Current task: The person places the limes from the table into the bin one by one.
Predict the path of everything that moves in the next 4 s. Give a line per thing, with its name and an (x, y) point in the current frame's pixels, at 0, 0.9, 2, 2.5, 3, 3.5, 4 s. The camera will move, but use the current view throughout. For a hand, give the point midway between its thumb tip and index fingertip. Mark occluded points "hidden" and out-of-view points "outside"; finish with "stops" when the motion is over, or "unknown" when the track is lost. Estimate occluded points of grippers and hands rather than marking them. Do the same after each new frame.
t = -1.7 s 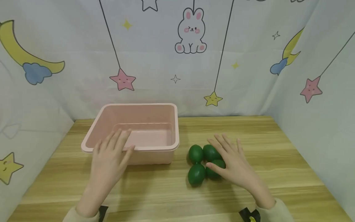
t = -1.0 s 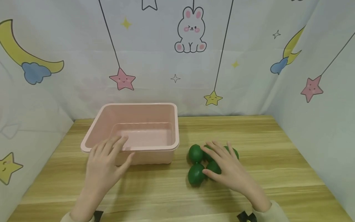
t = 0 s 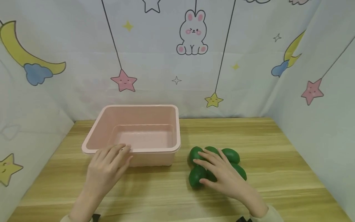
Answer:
right hand: (193, 170) (192, 181) (188, 180) stops

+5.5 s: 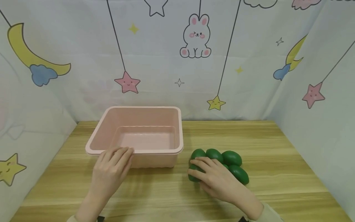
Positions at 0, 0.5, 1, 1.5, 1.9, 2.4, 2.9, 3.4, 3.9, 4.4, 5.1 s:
green lime: (196, 172) (197, 169) (197, 166) (198, 162) (199, 158) (197, 154) (192, 149) (188, 143) (184, 139) (181, 133) (170, 126)
right hand: (190, 176) (190, 172) (190, 170) (193, 165) (193, 161) (191, 158) (186, 153) (182, 147) (178, 144) (174, 137) (164, 130)

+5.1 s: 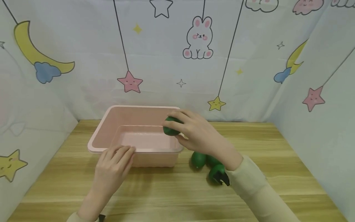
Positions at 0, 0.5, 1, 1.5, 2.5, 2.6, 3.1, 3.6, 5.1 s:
green lime: (172, 126) (165, 122) (158, 118) (153, 117) (144, 122) (142, 123) (140, 126) (139, 128) (140, 134)
right hand: (166, 130) (160, 126) (153, 122) (149, 120) (140, 125) (139, 125) (138, 128) (136, 129) (140, 128)

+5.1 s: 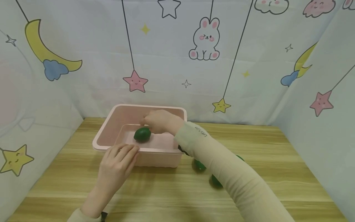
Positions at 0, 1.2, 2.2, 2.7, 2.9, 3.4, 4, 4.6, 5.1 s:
right hand: (144, 128) (151, 123) (158, 125) (161, 125) (163, 126) (165, 128) (170, 132) (175, 135) (182, 139)

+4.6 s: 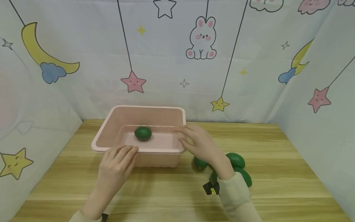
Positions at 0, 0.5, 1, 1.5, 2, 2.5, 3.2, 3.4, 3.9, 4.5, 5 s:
right hand: (173, 134) (180, 138) (186, 142) (188, 150) (190, 154) (190, 158) (191, 161) (191, 161) (192, 161) (192, 158) (192, 156)

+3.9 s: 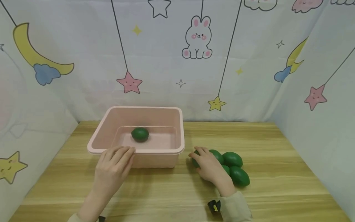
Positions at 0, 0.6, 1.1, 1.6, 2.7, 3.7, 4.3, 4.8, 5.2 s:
green lime: (198, 159) (198, 157) (198, 156) (198, 155) (200, 147) (197, 132) (193, 123) (187, 119) (181, 116)
right hand: (190, 161) (189, 158) (190, 156) (190, 155) (191, 147) (188, 134) (185, 126) (179, 122) (173, 120)

